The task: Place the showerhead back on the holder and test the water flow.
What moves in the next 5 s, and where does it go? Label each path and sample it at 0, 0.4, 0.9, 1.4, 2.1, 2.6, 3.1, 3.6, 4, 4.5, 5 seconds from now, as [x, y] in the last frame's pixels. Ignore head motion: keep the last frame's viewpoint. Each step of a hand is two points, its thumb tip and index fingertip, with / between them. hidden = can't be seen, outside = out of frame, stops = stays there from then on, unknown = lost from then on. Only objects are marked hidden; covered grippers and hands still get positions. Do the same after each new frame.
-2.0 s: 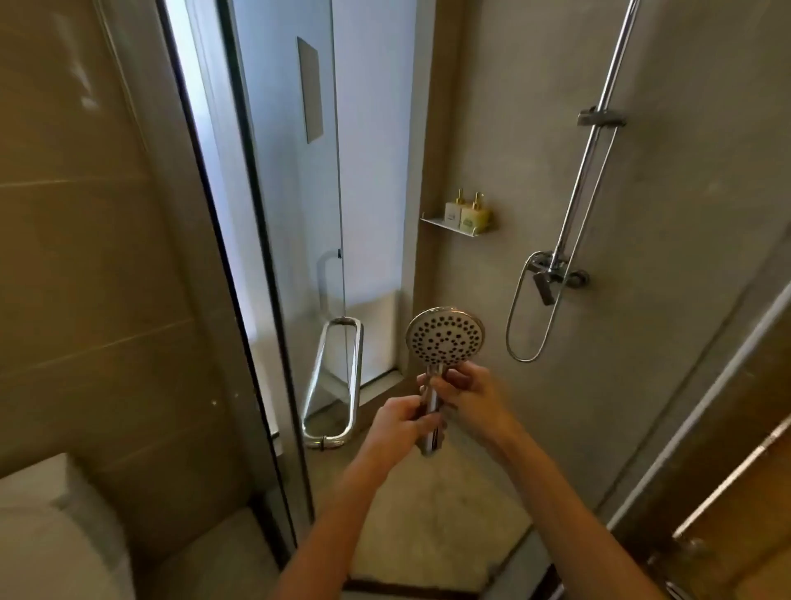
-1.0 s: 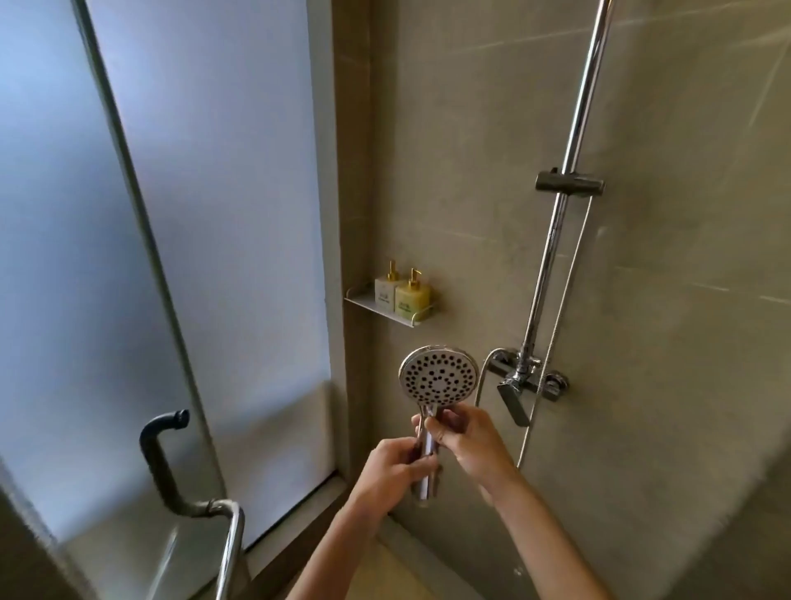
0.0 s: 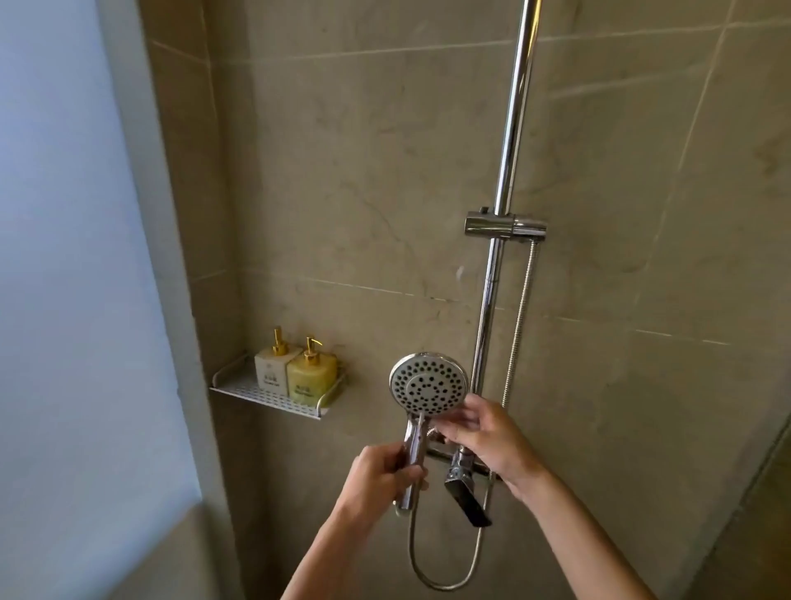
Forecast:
chrome handheld showerhead: [423, 408] [423, 367] [430, 350] [434, 348] [435, 345] [430, 343] [433, 339] [441, 331] [435, 320] stops
flexible metal shower hose: [502, 414] [502, 414] [511, 381] [524, 379] [522, 374] [526, 360] [558, 337] [538, 393] [469, 480] [445, 481] [453, 482]
left hand: [420, 476]/[422, 476] [424, 426]/[423, 432] [430, 406]/[435, 410] [438, 405]/[444, 408] [437, 399]/[443, 401] [431, 399]/[436, 400] [435, 394]/[440, 396] [442, 383]/[447, 387] [443, 375]/[446, 377] [444, 374]/[447, 375] [449, 372]/[454, 376]
right hand: [436, 428]/[436, 412] [498, 310]/[499, 297] [535, 259]/[531, 259] [538, 254]/[535, 257] [539, 243]/[539, 243] [549, 244]/[561, 240] [591, 187]/[576, 189] [549, 294]/[540, 290] [456, 426]/[462, 421] [434, 425]/[438, 420] [451, 416]/[435, 418]

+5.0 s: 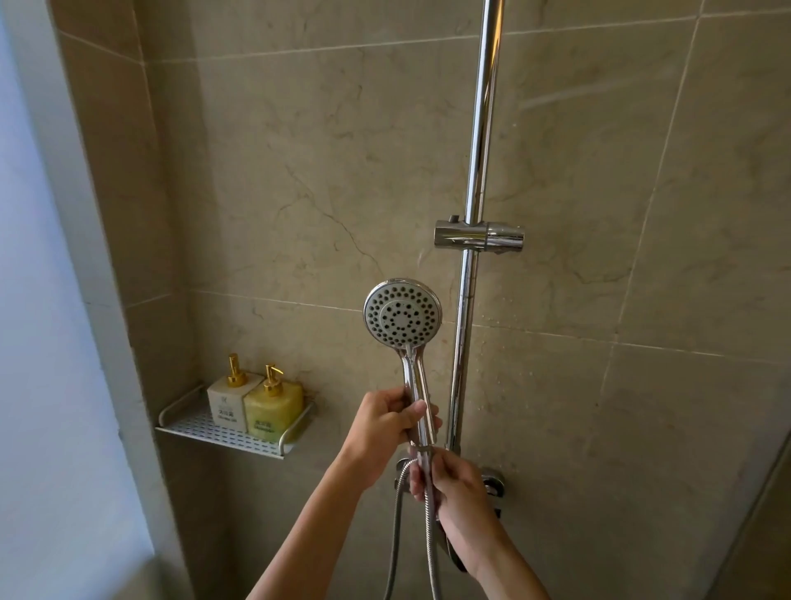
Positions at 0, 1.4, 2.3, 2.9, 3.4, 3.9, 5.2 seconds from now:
chrome handheld showerhead: [407, 343] [401, 345] [397, 333] [400, 329] [409, 337] [404, 344] [536, 447]
flexible metal shower hose: [431, 538] [431, 550] [435, 535] [431, 540] [437, 552] [429, 570] outside
left hand: [421, 408]/[427, 411] [420, 413]/[429, 417] [418, 399]/[425, 407] [419, 399]/[427, 404] [428, 409]/[440, 414] [425, 417]/[433, 422] [550, 532]/[560, 539]
right hand: [426, 458]/[407, 462] [415, 472]/[410, 470] [430, 452]/[418, 452] [427, 452]/[405, 460] [435, 451]/[425, 461] [421, 467]/[412, 475] [554, 467]/[504, 482]

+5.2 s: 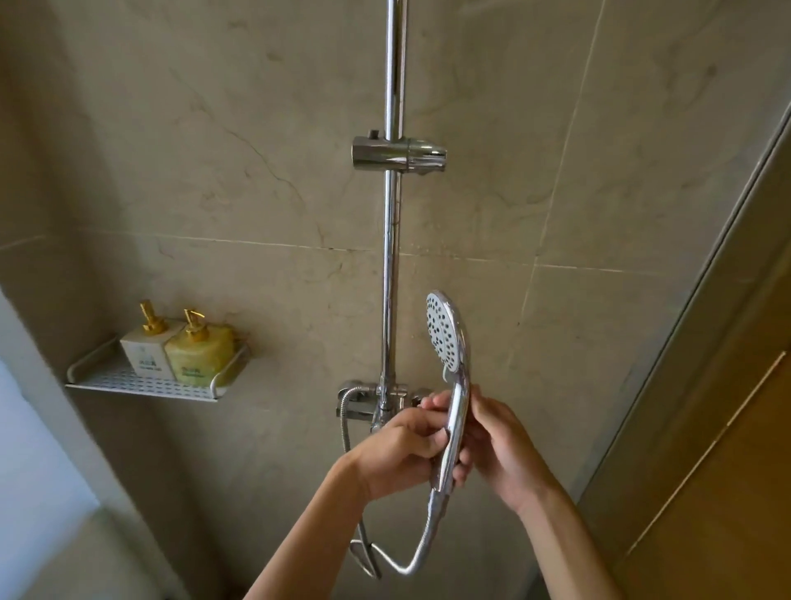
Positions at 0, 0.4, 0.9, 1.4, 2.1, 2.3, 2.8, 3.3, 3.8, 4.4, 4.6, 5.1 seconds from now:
chrome handheld showerhead: [455, 367] [490, 408] [507, 500] [512, 530] [524, 550] [525, 548] [527, 544] [529, 544] [534, 547] [542, 546] [542, 544] [541, 539]
flexible metal shower hose: [402, 570] [410, 554] [388, 591] outside outside outside outside outside outside outside outside outside
left hand: [465, 439]/[474, 444] [419, 450]/[427, 466] [381, 431]/[396, 455] [385, 429]/[388, 465] [385, 429]/[391, 472] [384, 429]/[392, 473] [382, 428]/[379, 468] [382, 428]/[384, 471] [382, 424]/[377, 469] [385, 432]/[393, 475] stops
right hand: [468, 384]/[427, 402] [496, 422]/[475, 432] [524, 488]/[498, 507] [531, 519]/[499, 528] [545, 544]/[517, 563] [544, 543]/[516, 561] [541, 538]/[511, 552] [544, 537]/[513, 559] [551, 541]/[518, 553] [558, 540]/[525, 560] [559, 538]/[525, 554] [560, 535]/[526, 550]

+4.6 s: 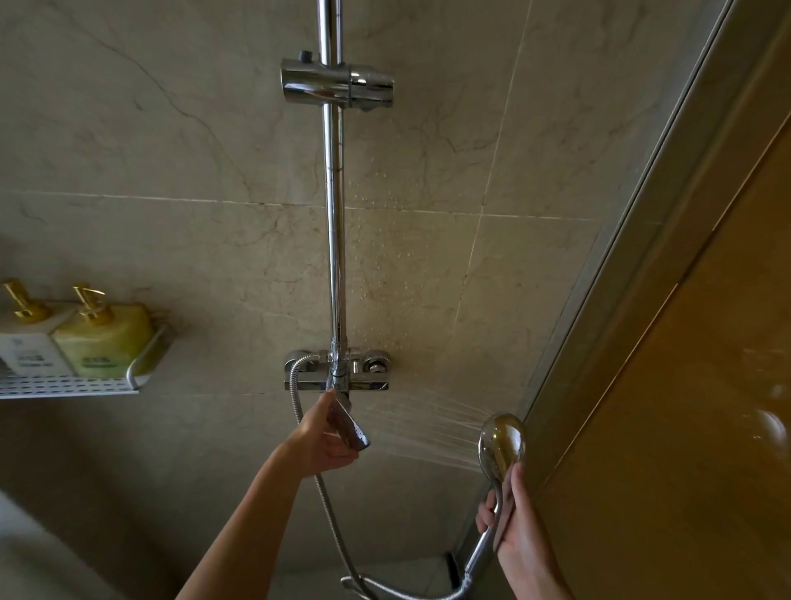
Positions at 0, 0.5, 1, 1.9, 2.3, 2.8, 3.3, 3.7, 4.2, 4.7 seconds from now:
chrome handheld showerhead: [499, 471] [498, 467] [494, 464] [483, 446] [473, 398] [442, 324] [418, 279] [400, 226] [427, 112] outside
flexible metal shower hose: [373, 583] [374, 578] [370, 572] [335, 514] [329, 506] [406, 472] [375, 443] [353, 406] [376, 317] [398, 237]
chrome faucet lever: [350, 429] [352, 428] [349, 425] [355, 409] [333, 419] [333, 419] [333, 419] [333, 419] hidden hidden
left hand: [340, 394]/[352, 436] [339, 395]/[352, 436] [340, 396]/[351, 437] [341, 400]/[361, 430] [373, 452]/[383, 457] [431, 390]/[437, 391] [408, 358]/[416, 356] [390, 311]/[387, 313] [397, 222]/[408, 236] [402, 228]/[414, 235]
right hand: [514, 464]/[485, 483] [515, 460]/[486, 480] [511, 453]/[492, 473] [482, 445]/[468, 465] [458, 415]/[461, 419] [434, 338]/[426, 337] [418, 294]/[405, 289] [391, 243]/[390, 253] [418, 148]/[413, 155] outside

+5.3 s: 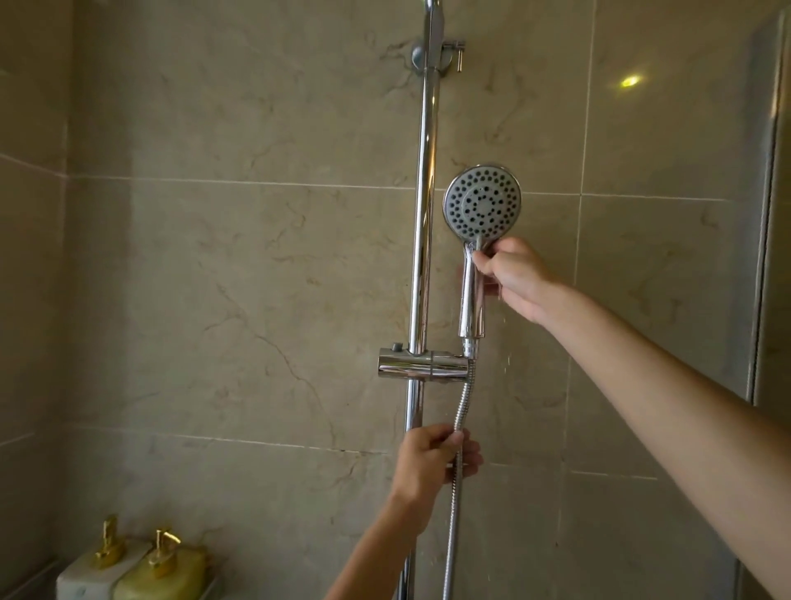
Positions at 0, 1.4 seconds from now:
flexible metal shower hose: [457, 476] [448, 495]
left hand: [460, 438]/[473, 444] [432, 454]/[443, 461]
right hand: [474, 260]/[468, 257] [486, 336]/[477, 334]

